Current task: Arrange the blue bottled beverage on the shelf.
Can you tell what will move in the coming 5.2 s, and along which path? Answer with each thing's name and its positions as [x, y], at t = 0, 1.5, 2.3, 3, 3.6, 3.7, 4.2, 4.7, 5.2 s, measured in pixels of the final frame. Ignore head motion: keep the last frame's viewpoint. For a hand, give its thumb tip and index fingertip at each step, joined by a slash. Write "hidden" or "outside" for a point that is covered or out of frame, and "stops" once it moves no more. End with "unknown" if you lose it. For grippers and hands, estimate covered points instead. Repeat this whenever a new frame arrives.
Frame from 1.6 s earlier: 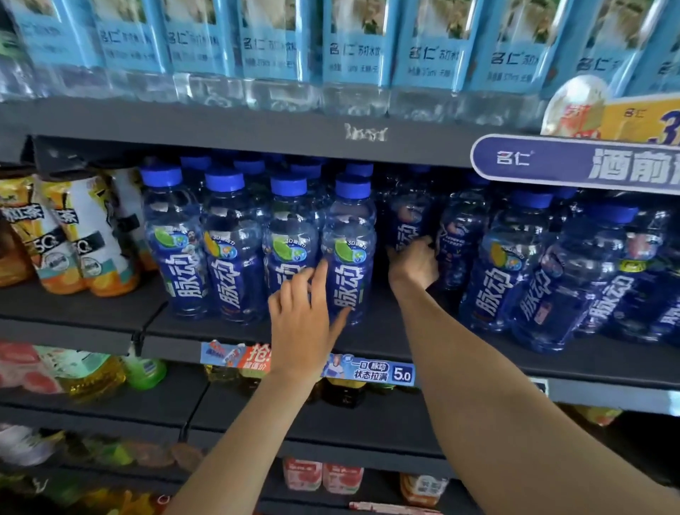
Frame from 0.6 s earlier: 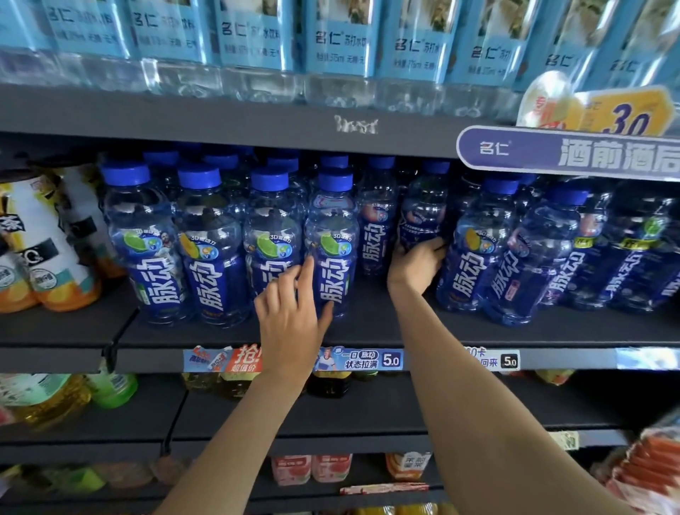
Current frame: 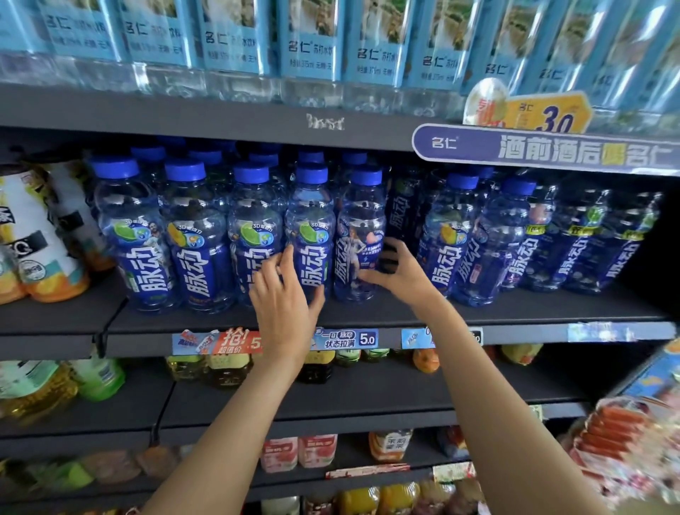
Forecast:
small blue bottle with peach label: [493, 243] [493, 243] [493, 243] [445, 241] [404, 234] stops
small blue bottle with yellow fruit label: [447, 236] [428, 228] [395, 213] [395, 180] [395, 180] [395, 180] hidden hidden hidden
left hand: [319, 289]/[286, 255] [315, 283]/[287, 269] [274, 276]/[266, 270] [373, 280]/[335, 260] [369, 272]/[330, 258] [371, 273]/[329, 262] [372, 271]/[328, 262] [288, 284]/[266, 273] [253, 280]/[230, 270]
right hand: [354, 273]/[383, 240] [403, 266]/[441, 258] [379, 250]/[414, 230] [432, 258]/[460, 244] [397, 282]/[405, 256] [396, 282]/[406, 255] [394, 278]/[411, 258] [353, 260]/[371, 234] [284, 263]/[320, 251]

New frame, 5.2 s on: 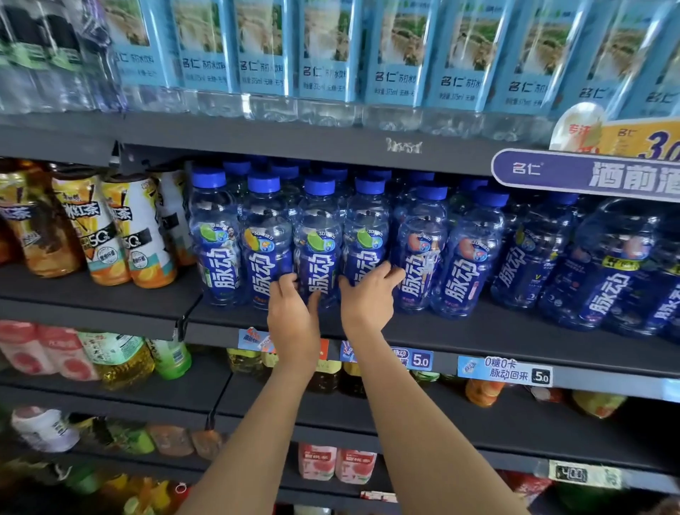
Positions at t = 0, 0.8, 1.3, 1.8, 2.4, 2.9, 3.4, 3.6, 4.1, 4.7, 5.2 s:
small blue bottle with lime label: [318, 243] [325, 242] [326, 239] [323, 240] [322, 241] [298, 257] [278, 263] [253, 265] [262, 264] [301, 259] [312, 250]
small blue bottle with lime label: [365, 239] [373, 245] [373, 243] [370, 243] [366, 240] [366, 240] [366, 240] [366, 240] [366, 240] [369, 253] [373, 251]
left hand: [315, 289]/[294, 277] [310, 291]/[304, 275] [341, 288]/[300, 268] [322, 292]/[294, 269] [280, 289]/[251, 275] [305, 283]/[272, 266] [298, 285]/[269, 259] [281, 291]/[260, 267] [287, 289]/[265, 268] [320, 275]/[284, 249] [328, 292]/[288, 244]
right hand: [344, 275]/[379, 267] [349, 280]/[394, 269] [353, 281]/[388, 280] [347, 273]/[374, 274] [303, 275]/[349, 257] [300, 300]/[323, 294] [315, 213]/[348, 182] [328, 207]/[348, 190] [331, 226]/[346, 190] [377, 232]/[396, 204] [359, 280]/[403, 242]

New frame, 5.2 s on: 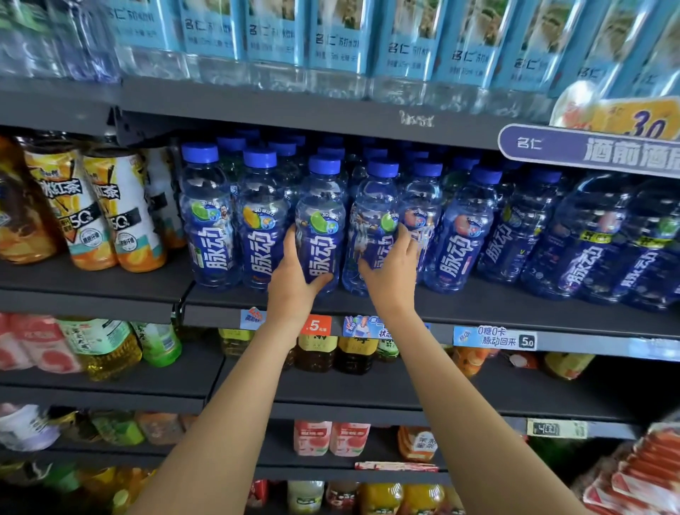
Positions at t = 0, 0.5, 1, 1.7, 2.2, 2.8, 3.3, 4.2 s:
small blue bottle with lime label: [373, 228] [370, 236] [336, 250] [322, 246] [345, 248] [376, 237] [367, 230] [373, 228]
left hand: [329, 270]/[288, 222] [319, 270]/[287, 233] [355, 283]/[324, 252] [340, 280]/[317, 254] [360, 278]/[329, 250] [363, 258]/[342, 225] [325, 276]/[290, 253] [400, 279]/[383, 248]
right hand: [359, 257]/[401, 220] [339, 275]/[389, 256] [360, 287]/[349, 260] [349, 223]/[380, 216] [384, 247]/[377, 242] [369, 286]/[394, 234] [363, 271]/[392, 225] [404, 228]/[449, 199]

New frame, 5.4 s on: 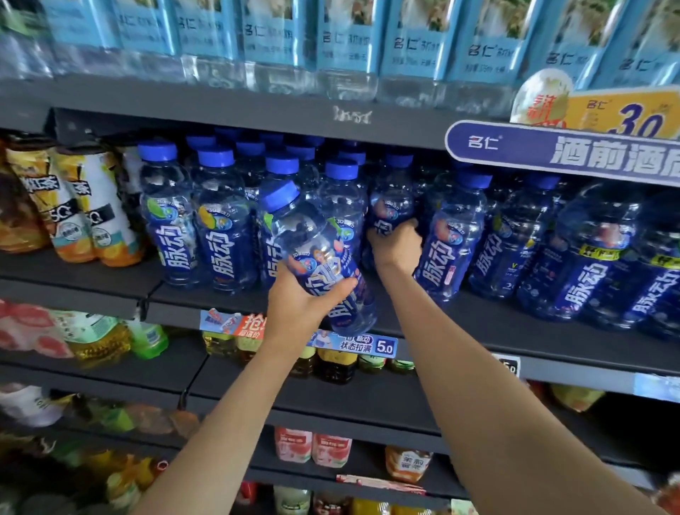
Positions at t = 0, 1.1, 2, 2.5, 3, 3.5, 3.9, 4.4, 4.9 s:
small blue bottle with peach label: [321, 258] [386, 240] [394, 206] [394, 206] [394, 206] [394, 206] [394, 206] [399, 238] [417, 239]
small blue bottle with peach label: [452, 238] [450, 240] [435, 266] [434, 265] [436, 266] [453, 270] [482, 256] [462, 245] [459, 245]
small blue bottle with yellow fruit label: hidden hidden [455, 215] [445, 214] [444, 221] [457, 219] [467, 188] hidden hidden
left hand: [351, 281]/[312, 267] [391, 286]/[360, 284] [456, 262]/[424, 226] [453, 261]/[425, 226] [447, 263]/[422, 227] [465, 265]/[418, 241] [487, 245]/[439, 214] [406, 280]/[361, 263] [387, 283]/[360, 274]
right hand: [372, 230]/[405, 227] [434, 258]/[469, 235] [431, 241]/[464, 226] [433, 237]/[450, 238] [425, 251]/[441, 243] [449, 259]/[459, 234] [440, 284]/[467, 265] [430, 270]/[458, 254] [425, 272]/[455, 253]

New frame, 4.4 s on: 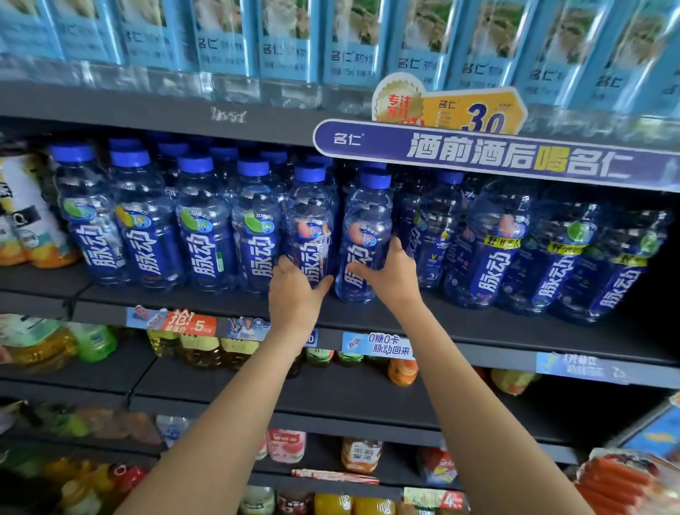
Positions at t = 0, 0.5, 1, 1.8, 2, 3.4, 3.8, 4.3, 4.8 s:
small blue bottle with yellow fruit label: [437, 229] [437, 229] [437, 229] [433, 222] [428, 226] [328, 255] [327, 255] [353, 261] [425, 252]
small blue bottle with peach label: hidden hidden hidden hidden hidden [408, 227] [408, 225] [407, 225] [407, 205]
left hand: [328, 273]/[287, 258] [310, 276]/[286, 269] [276, 274]/[259, 256] [333, 290]/[341, 256] [331, 288]/[337, 254] [348, 281]/[302, 221] [348, 283]/[303, 224] [373, 286]/[334, 240] [443, 282]/[408, 241]
right hand: [348, 262]/[379, 247] [343, 264]/[375, 246] [339, 265]/[375, 244] [414, 228]/[460, 213] [411, 231]/[449, 218] [390, 206]/[436, 195] [385, 264]/[424, 253] [398, 268]/[431, 252] [407, 303]/[420, 270]

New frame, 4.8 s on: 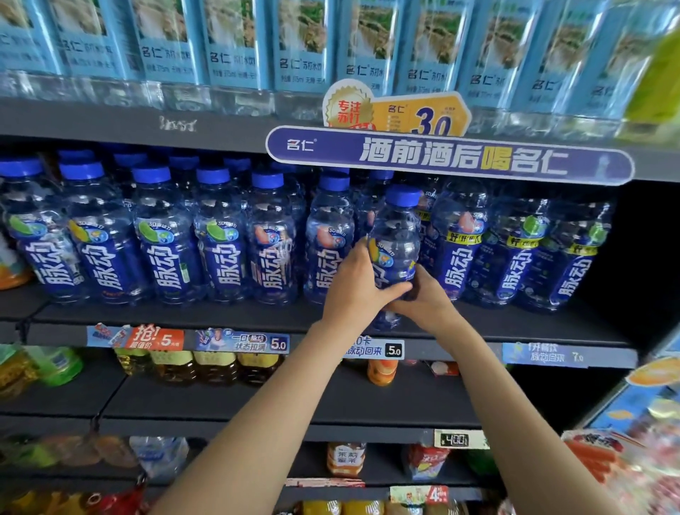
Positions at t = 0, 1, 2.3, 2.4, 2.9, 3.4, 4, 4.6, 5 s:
small blue bottle with yellow fruit label: [392, 253] [379, 245] stops
large blue bottle with peach label: [456, 239] [456, 239] [451, 239] [448, 240] [434, 241] [439, 241] [440, 239] [429, 238] [432, 239]
large blue bottle with lime label: [511, 244] [511, 244] [511, 244] [511, 244] [511, 244] [511, 242] [492, 244] [486, 243] [498, 243]
large blue bottle with lime label: [568, 250] [568, 250] [568, 250] [568, 250] [568, 250] [568, 250] [568, 250] [548, 245] [559, 247]
left hand: [409, 281]/[375, 242] [337, 279]/[304, 258] [387, 275]/[361, 250] [387, 272]/[358, 247] [374, 282]/[357, 248] [437, 302]/[418, 272] [428, 286]/[419, 273] [435, 306]/[431, 276] [449, 291]/[448, 250]
right hand: [378, 304]/[389, 270] [371, 287]/[379, 266] [424, 257]/[475, 247] [423, 255]/[473, 248] [412, 272]/[464, 251] [483, 263]/[542, 255] [491, 255]/[538, 254] [517, 270]/[563, 266] [476, 257]/[509, 237]

